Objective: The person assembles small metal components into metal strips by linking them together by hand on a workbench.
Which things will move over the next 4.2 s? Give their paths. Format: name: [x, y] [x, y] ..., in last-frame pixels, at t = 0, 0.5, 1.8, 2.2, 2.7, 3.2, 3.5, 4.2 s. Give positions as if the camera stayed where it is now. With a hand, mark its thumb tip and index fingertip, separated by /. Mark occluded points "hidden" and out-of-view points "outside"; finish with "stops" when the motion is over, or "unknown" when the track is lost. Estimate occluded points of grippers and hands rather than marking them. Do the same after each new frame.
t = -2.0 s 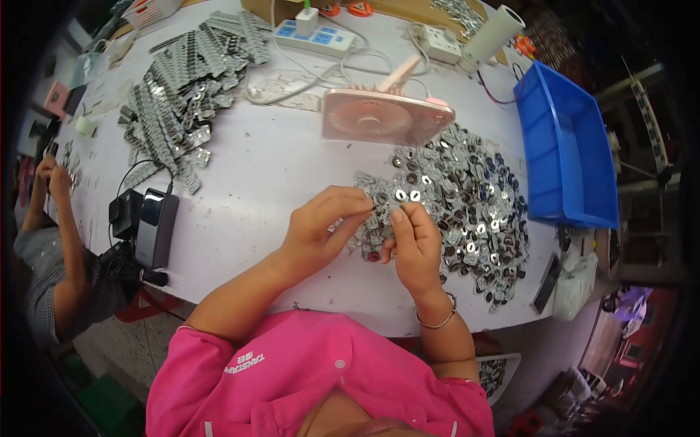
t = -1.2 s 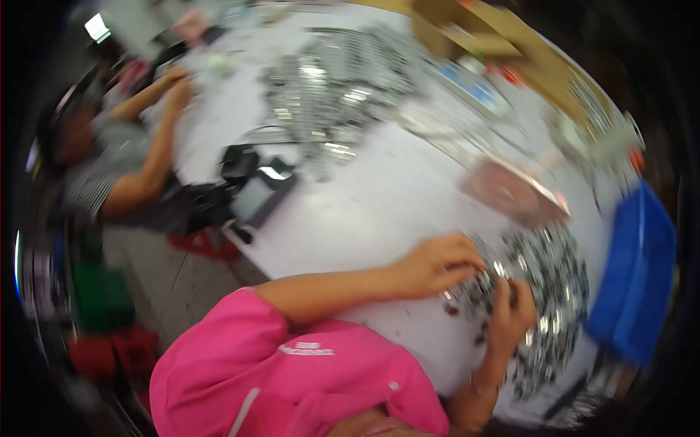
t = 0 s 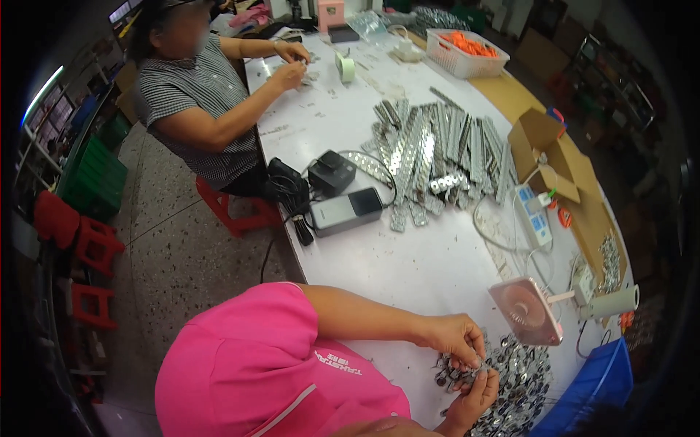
small silver metal strip piece: [481, 367] [523, 336] [525, 288] [516, 342] [483, 358] [473, 355] [474, 351] [469, 353]
left hand: [476, 365]/[479, 360] [507, 343]/[518, 336] [513, 293]/[517, 282] [503, 343]/[510, 336] [468, 353]/[479, 349] [458, 347]/[472, 345] [460, 342]/[473, 339] [462, 348]/[470, 344]
right hand: [486, 372]/[477, 374] [528, 326]/[526, 318] [538, 285]/[526, 290] [522, 340]/[511, 343] [486, 359]/[478, 362] [475, 359]/[466, 361] [476, 357]/[466, 359] [474, 363]/[475, 364]

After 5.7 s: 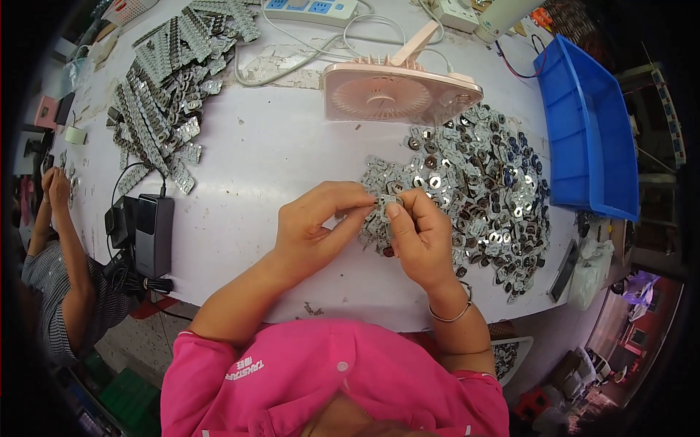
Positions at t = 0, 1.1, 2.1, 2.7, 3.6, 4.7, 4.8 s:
small silver metal strip piece: [386, 203] [376, 217] [387, 202] [401, 214] [359, 208] [370, 209] [365, 210]
left hand: [363, 210]/[370, 197] [362, 220]/[375, 205] [371, 216]/[373, 199] [384, 225]/[386, 213] [247, 65]/[236, 40] [259, 128]/[255, 107] [249, 51]/[245, 25]
right hand: [392, 206]/[391, 213] [385, 211]/[374, 219] [397, 198]/[385, 209] [413, 207]/[418, 217] [355, 237]/[359, 227] [366, 235]/[374, 228] [365, 235]/[371, 229]

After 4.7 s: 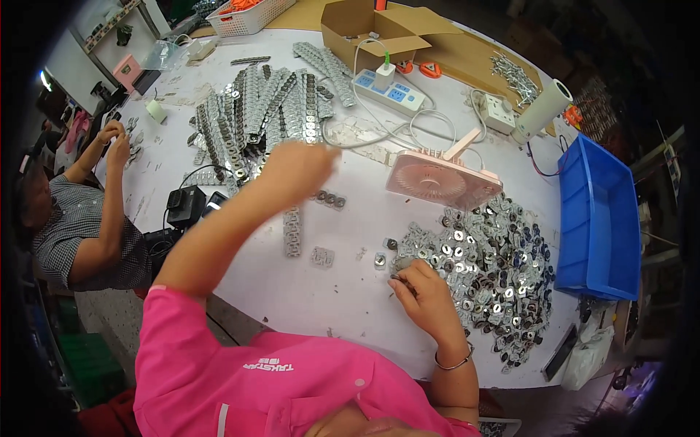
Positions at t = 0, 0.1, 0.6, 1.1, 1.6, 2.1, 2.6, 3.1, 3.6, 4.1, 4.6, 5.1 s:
two-link silver metal strip: [322, 258] [322, 258] [322, 258] [322, 258] [354, 256] [408, 265] [414, 263] [415, 264] [410, 273] [417, 266] [485, 265] hidden
four-link metal strip: [328, 199] [328, 199] [328, 199] [328, 199] [328, 199] [328, 199] [328, 199] [328, 199] [328, 199] [328, 199] [348, 217] [372, 238]
long metal strip with round discs: hidden hidden hidden [313, 229] [332, 213] stops
left hand: [333, 180]/[333, 163] [337, 115]/[338, 92] [307, 132]/[318, 121] [312, 214]/[317, 185] [345, 266]/[350, 255] [397, 263]/[396, 256] [396, 264]/[404, 254] [400, 268]/[404, 259] [401, 273]/[410, 264] [402, 270]/[409, 255] [356, 228]/[366, 213] [371, 249]/[371, 239]
right hand: [394, 285]/[402, 281] [393, 285]/[399, 281] [394, 285]/[401, 282] [404, 281]/[410, 278] [396, 276]/[397, 270] [412, 273]/[409, 272] [418, 267]/[413, 274] [425, 267]/[427, 277] [416, 274]/[408, 276] [423, 265]/[414, 274] [482, 263]/[485, 270] [433, 270]/[431, 271]

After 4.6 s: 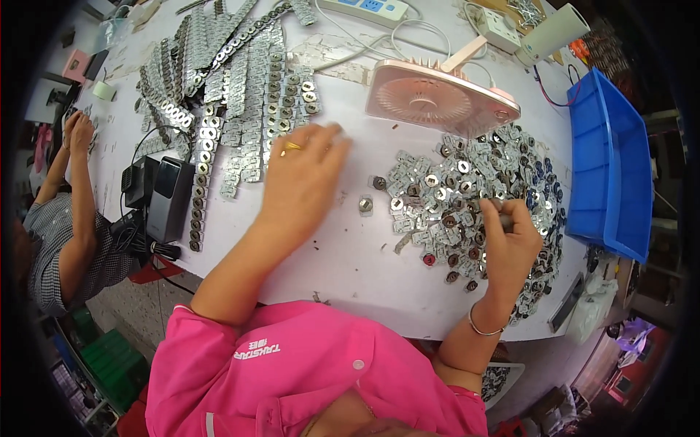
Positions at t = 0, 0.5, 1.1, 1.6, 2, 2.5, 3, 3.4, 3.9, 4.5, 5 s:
four-link metal strip: [326, 162] [347, 181] [380, 209] [368, 215] [393, 211] [393, 213] [391, 211] [388, 200] [399, 208] [403, 214] [396, 217]
left hand: [332, 166]/[341, 147] [351, 193]/[348, 182] [372, 222]/[380, 199] [372, 226]/[373, 209] [386, 215]/[393, 202] [387, 220]/[396, 207] [386, 213]/[389, 203] [390, 209]/[396, 189] [386, 214]/[398, 202] [393, 218]/[396, 202] [386, 223]/[383, 212]
right hand: [491, 202]/[495, 211] [433, 214]/[430, 214] [417, 221]/[408, 224] [398, 228]/[389, 233] [417, 212]/[408, 218] [420, 210]/[415, 222] [409, 226]/[404, 227] [423, 207]/[412, 216] [419, 210]/[412, 218] [427, 217]/[421, 213] [411, 223]/[402, 224]

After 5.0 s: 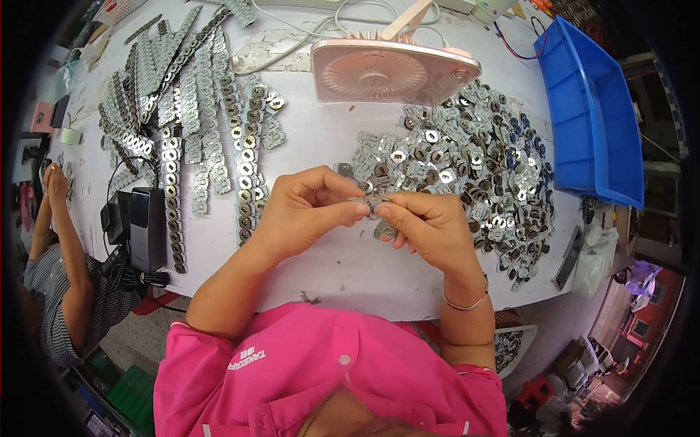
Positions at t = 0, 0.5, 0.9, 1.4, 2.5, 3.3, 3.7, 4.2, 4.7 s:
four-link metal strip: [370, 202] [379, 191] [385, 192] [380, 202] [432, 180] hidden hidden hidden hidden
left hand: [359, 211]/[355, 200] [358, 202]/[366, 185] [363, 202]/[371, 189] [368, 207]/[376, 190] [379, 207]/[372, 190] [283, 97]/[287, 88] [335, 103]/[329, 94] [418, 172]/[421, 166] [387, 175]/[394, 152]
right hand: [386, 206]/[377, 208] [389, 189]/[383, 201] [396, 187]/[387, 201] [392, 210]/[384, 208] [435, 177]/[434, 193] [463, 149]/[468, 158] [447, 150]/[457, 130] [430, 162]/[419, 152] [435, 157]/[433, 160]

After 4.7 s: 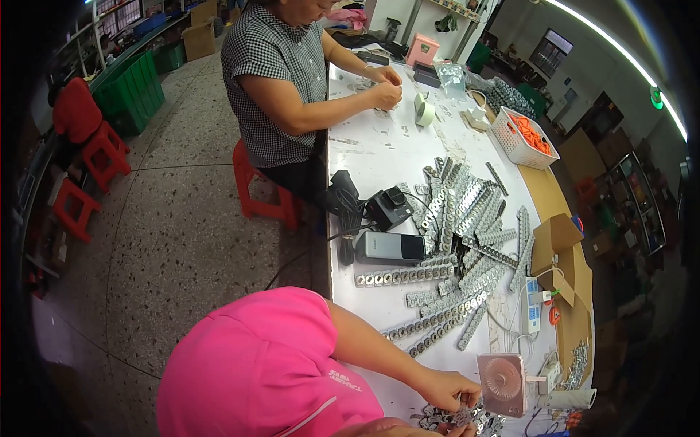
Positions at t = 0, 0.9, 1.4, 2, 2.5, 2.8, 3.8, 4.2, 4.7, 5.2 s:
short silver linked strip: [468, 413] [448, 424] [454, 412] [449, 411] [441, 409] [445, 411] [451, 414] [446, 407] [443, 412] [452, 413]
left hand: [457, 407]/[469, 405] [448, 416]/[453, 416] [444, 404]/[456, 404] [440, 406]/[450, 406] [440, 402]/[444, 399] [446, 407]/[448, 406] [445, 404]/[458, 406] stops
right hand: [474, 422]/[464, 423] [449, 424]/[447, 421] [454, 417]/[446, 420] [452, 418]/[444, 422] [441, 415]/[433, 414] [454, 418]/[443, 418] [451, 416]/[441, 416] [445, 421]/[442, 421] [445, 415]/[434, 413] [455, 416]/[444, 413]

